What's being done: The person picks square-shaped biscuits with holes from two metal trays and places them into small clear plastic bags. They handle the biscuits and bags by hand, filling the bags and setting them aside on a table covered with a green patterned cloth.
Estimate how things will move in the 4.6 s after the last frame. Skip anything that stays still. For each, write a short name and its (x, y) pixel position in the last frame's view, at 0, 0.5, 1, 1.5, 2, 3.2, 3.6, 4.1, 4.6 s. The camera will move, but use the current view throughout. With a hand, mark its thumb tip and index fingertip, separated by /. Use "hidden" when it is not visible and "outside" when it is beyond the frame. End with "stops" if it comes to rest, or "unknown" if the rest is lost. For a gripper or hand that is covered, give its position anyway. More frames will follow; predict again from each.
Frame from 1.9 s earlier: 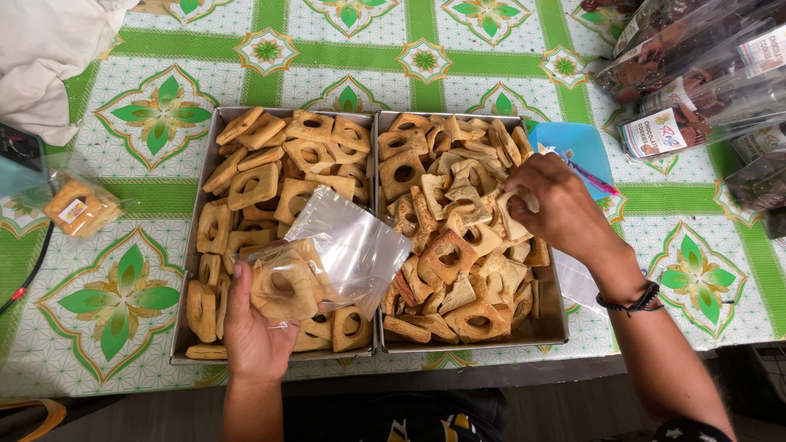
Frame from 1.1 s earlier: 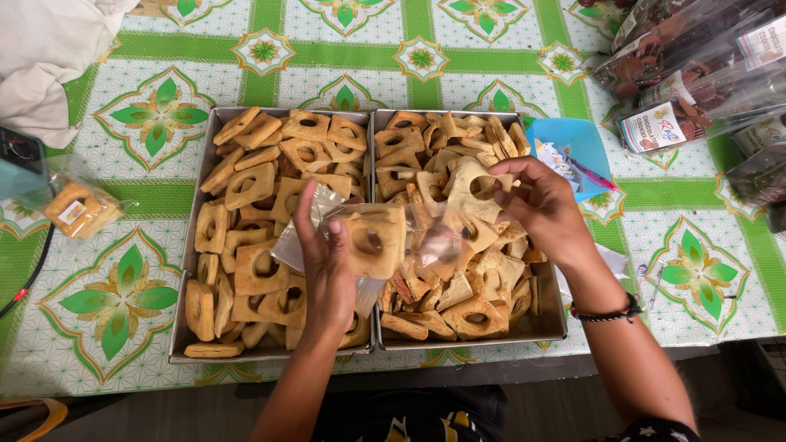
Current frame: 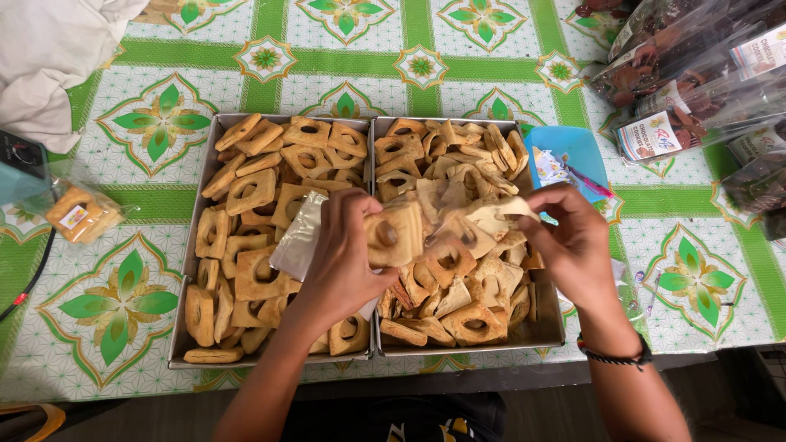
clear plastic bag of biscuits: (400, 232) (403, 217) (399, 209) (406, 215) (413, 236) (445, 241) (481, 271) (478, 273) (473, 253)
pale square biscuit with hole: (501, 211) (497, 213) (524, 195) (533, 229) (472, 235) (473, 230) (504, 269) (496, 276) (489, 244)
left hand: (397, 271)/(374, 204) (399, 250)/(382, 188) (395, 247)/(371, 181) (393, 246)/(383, 189) (407, 272)/(401, 206) (448, 283)/(422, 211) (472, 313)/(458, 231) (483, 324)/(459, 219) (481, 319)/(440, 206)
right hand: (523, 220)/(527, 205) (521, 222)/(524, 212) (549, 206)/(563, 192) (549, 224)/(544, 190) (498, 224)/(491, 188) (493, 251)/(499, 242) (531, 277)/(512, 211) (513, 281)/(472, 218) (474, 310)/(481, 199)

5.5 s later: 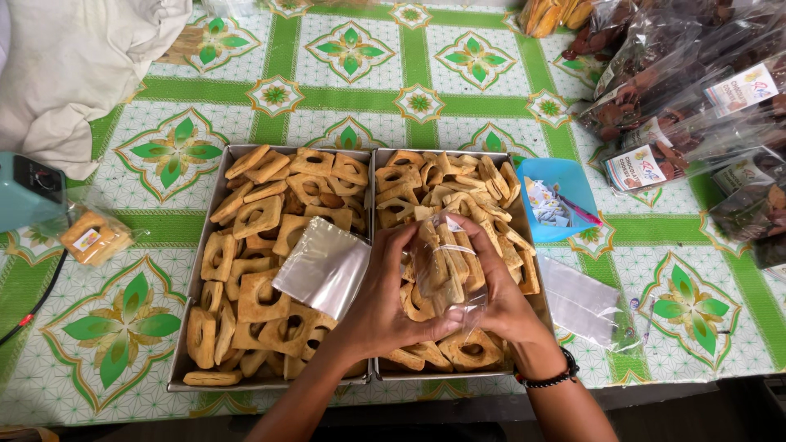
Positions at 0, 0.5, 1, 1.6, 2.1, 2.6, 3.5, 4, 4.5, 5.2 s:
clear plastic bag of biscuits: (447, 264) (442, 268) (443, 258) (404, 250) (397, 254) (398, 253) (414, 237) (397, 237) (391, 252) (377, 257)
pale square biscuit with hole: (464, 258) (458, 261) (464, 267) (430, 246) (419, 243) (424, 240) (450, 227) (527, 223) (502, 233) (471, 245)
left hand: (455, 326)/(413, 227) (453, 325)/(413, 227) (409, 276)/(407, 226) (374, 251)/(388, 237) (369, 246)/(382, 230) (370, 245)/(382, 223) (382, 230)/(373, 204) (347, 234)/(375, 228) (356, 242)/(373, 223) (363, 252)/(370, 227)
right hand: (446, 317)/(447, 219) (444, 323)/(436, 226) (489, 269)/(448, 206) (505, 236)/(508, 232) (476, 247)/(479, 247) (459, 254)/(453, 244) (477, 227)/(474, 231) (528, 204)/(534, 201) (448, 252)/(441, 222) (415, 276)/(410, 267)

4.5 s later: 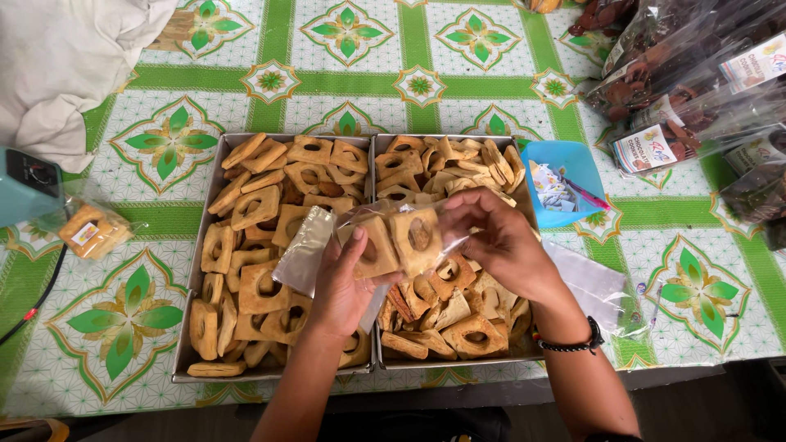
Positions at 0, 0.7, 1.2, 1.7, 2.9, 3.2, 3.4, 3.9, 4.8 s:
clear plastic bag of biscuits: (393, 242) (378, 248) (259, 269) (252, 267) (141, 320) (156, 324) (163, 323) (160, 318) (173, 316)
pale square biscuit with hole: (508, 221) (476, 234) (476, 234) (476, 234) (476, 234) (476, 234) (476, 234) hidden hidden
stack of empty clear plastic bags: (308, 253) (308, 253) (308, 253) (308, 253) (308, 267) (318, 284) (323, 291) (333, 212) (330, 207)
left hand: (356, 233)/(374, 212) (364, 243)/(371, 217) (221, 260)/(251, 241) (214, 259)/(240, 241) (82, 336)/(130, 294) (94, 337)/(143, 295) (100, 339)/(147, 300) (101, 336)/(145, 297) (117, 329)/(162, 292)
right hand: (452, 241)/(444, 210) (418, 268)/(413, 258) (421, 141)/(406, 120) (404, 138)/(404, 126) (317, 255)/(310, 198) (315, 267)/(317, 218) (318, 272)/(316, 219) (338, 186)/(348, 176) (296, 241)/(263, 212)

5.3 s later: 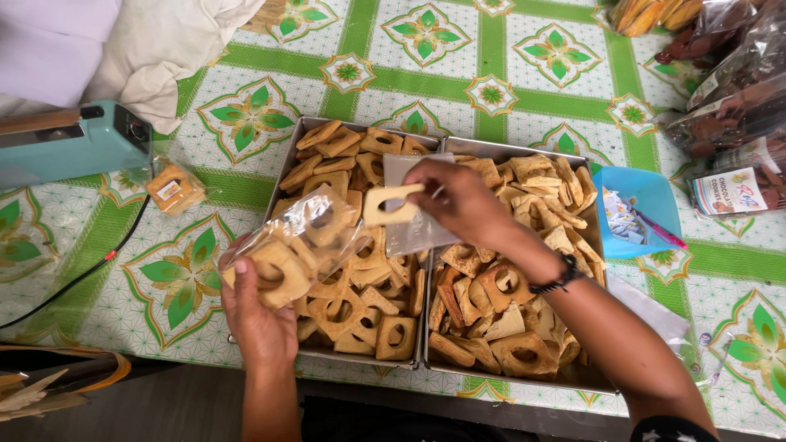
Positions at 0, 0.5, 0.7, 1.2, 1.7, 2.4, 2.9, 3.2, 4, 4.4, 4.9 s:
clear plastic bag of biscuits: (282, 259) (374, 249) (386, 253) (435, 257) (441, 270) (442, 265) (440, 264) (439, 273) (459, 279) (456, 275) (481, 267)
golden square biscuit with hole: (393, 205) (424, 235) (430, 246) (470, 246) (479, 257) (473, 244) (470, 244) (468, 253) (488, 270) (478, 270) (496, 263)
left hand: (240, 263)/(245, 238) (346, 245)/(345, 222) (362, 243)/(355, 219) (368, 248)/(407, 220) (376, 269)/(436, 227) (381, 294)/(406, 223) (378, 288)/(412, 224) (388, 316)/(407, 231) (396, 282)/(437, 236) (392, 275)/(438, 229) (420, 267)/(436, 219)
right hand: (408, 200)/(403, 188) (448, 227)/(433, 208) (455, 239)/(441, 223) (491, 236)/(476, 212) (507, 251)/(497, 216) (513, 216)/(509, 216) (498, 252)/(500, 241) (507, 250)/(510, 248) (545, 263)/(543, 261) (542, 264)/(543, 265) (556, 261)/(558, 262)

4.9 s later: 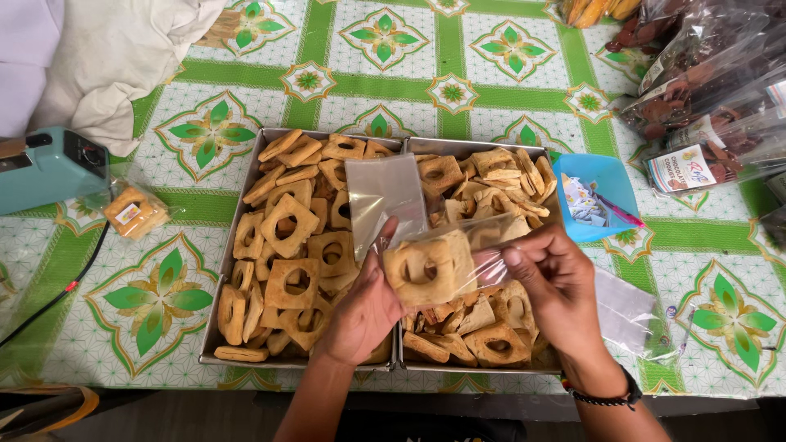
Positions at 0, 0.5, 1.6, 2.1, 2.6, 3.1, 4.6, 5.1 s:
clear plastic bag of biscuits: (435, 265) (417, 269) (381, 272) (404, 274) (417, 286) (418, 282) (477, 321) (172, 152)
small white paper label: hidden hidden hidden (521, 222) (454, 288) (452, 282) (478, 333) hidden
left hand: (373, 270)/(390, 222) (381, 268)/(380, 226) (348, 275)/(351, 237) (368, 277)/(366, 236) (407, 287)/(388, 236) (437, 296)/(396, 234) (430, 317)/(427, 277) (164, 161)/(162, 159)
right hand: (505, 253)/(507, 254) (478, 270)/(479, 268) (575, 179)/(576, 176) (526, 231)/(530, 233) (462, 300)/(473, 290) (463, 283)/(467, 274) (486, 315)/(496, 319) (420, 259)/(415, 242)

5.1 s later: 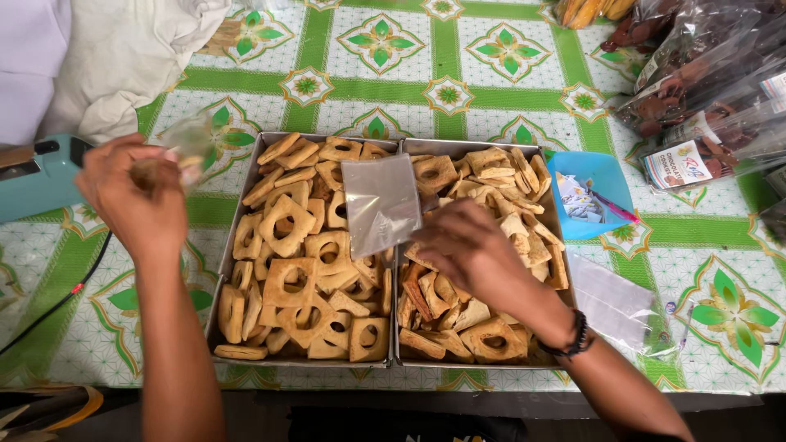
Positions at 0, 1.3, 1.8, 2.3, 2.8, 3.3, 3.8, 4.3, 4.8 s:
clear plastic bag of biscuits: (178, 157) (228, 181) stops
single empty clear plastic bag: hidden (392, 248) (413, 245) (423, 266) (430, 276) (421, 332) (386, 309) (355, 284) (361, 281)
left hand: (170, 167)/(169, 164) (398, 270)/(384, 238) (407, 259)/(395, 234) (398, 252)/(394, 249) (410, 284)/(406, 262) (424, 334)/(421, 297) (359, 297)/(362, 284) (300, 293)/(306, 279) (304, 293)/(307, 276)
right hand: (417, 256)/(413, 239) (417, 270)/(430, 265) (432, 239)/(450, 248) (504, 232)/(487, 229) (464, 274)/(464, 257) (455, 336)/(440, 333) (444, 332)/(433, 329) (528, 191)/(541, 163) (519, 193)/(531, 167)

